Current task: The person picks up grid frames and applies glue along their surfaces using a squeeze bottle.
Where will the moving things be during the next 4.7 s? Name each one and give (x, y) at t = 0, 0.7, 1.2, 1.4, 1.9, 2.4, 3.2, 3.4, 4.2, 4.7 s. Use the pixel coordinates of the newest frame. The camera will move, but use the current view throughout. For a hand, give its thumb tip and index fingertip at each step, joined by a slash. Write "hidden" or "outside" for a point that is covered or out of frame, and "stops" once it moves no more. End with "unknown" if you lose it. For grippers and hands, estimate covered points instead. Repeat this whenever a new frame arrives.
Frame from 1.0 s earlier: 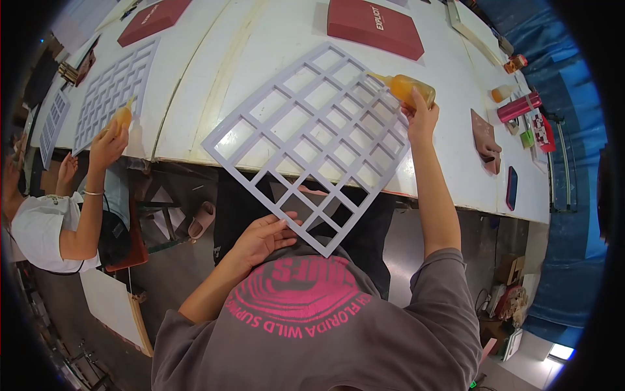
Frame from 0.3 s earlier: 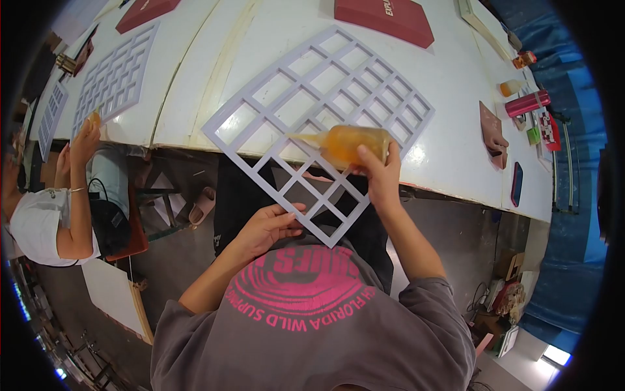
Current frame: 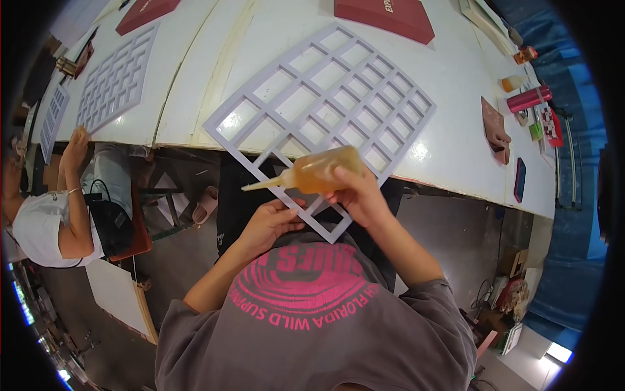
light gray grid frame: (324, 120) (328, 111) (326, 117) (327, 115) (330, 111) (325, 115) (325, 144) (322, 144) (315, 138) (314, 139)
amber glue squeeze bottle: (324, 170) (450, 126) (367, 202) (395, 183) (467, 144) (402, 207) (332, 73) (316, 60) (302, 155) (357, 70)
left hand: (292, 207)/(301, 201) (291, 209)/(297, 197) (292, 211)/(297, 196) (288, 207)/(293, 193) (276, 200)/(283, 184) (277, 202)/(280, 181) (224, 182)/(238, 175) (224, 196)/(235, 182) (208, 180)/(216, 164) (237, 199)/(244, 180)
right hand: (342, 167)/(339, 157) (456, 128)/(458, 133) (379, 203)/(385, 190) (412, 187)/(404, 180) (474, 149)/(474, 152) (410, 211)/(416, 200) (341, 75)/(347, 71) (321, 56)/(334, 54) (318, 148)/(313, 138) (364, 69)/(372, 69)

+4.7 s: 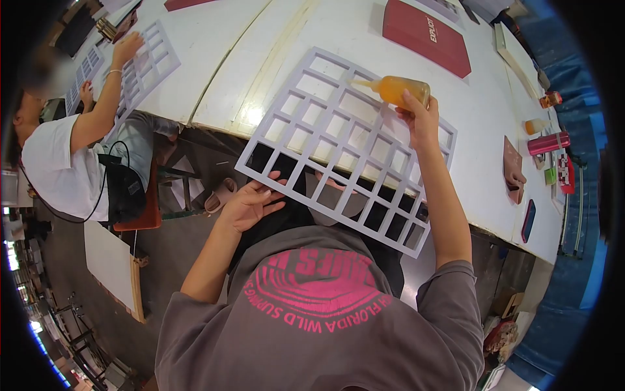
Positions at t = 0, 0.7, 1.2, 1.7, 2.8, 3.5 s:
light gray grid frame: (352, 149) (336, 139) (338, 139) (337, 125) stops
amber glue squeeze bottle: (401, 92) (420, 123) (418, 133) (428, 155) (457, 168) (442, 212)
left hand: (267, 191)/(276, 175) (251, 165)/(257, 155) (287, 185)/(295, 173) (271, 163)/(279, 154) (284, 170)/(289, 157) (285, 172)/(292, 158)
right hand: (409, 92)/(414, 93) (430, 124)/(427, 122) (427, 134)/(430, 130) (441, 158)/(435, 153) (466, 173)/(462, 171) (451, 214)/(451, 207)

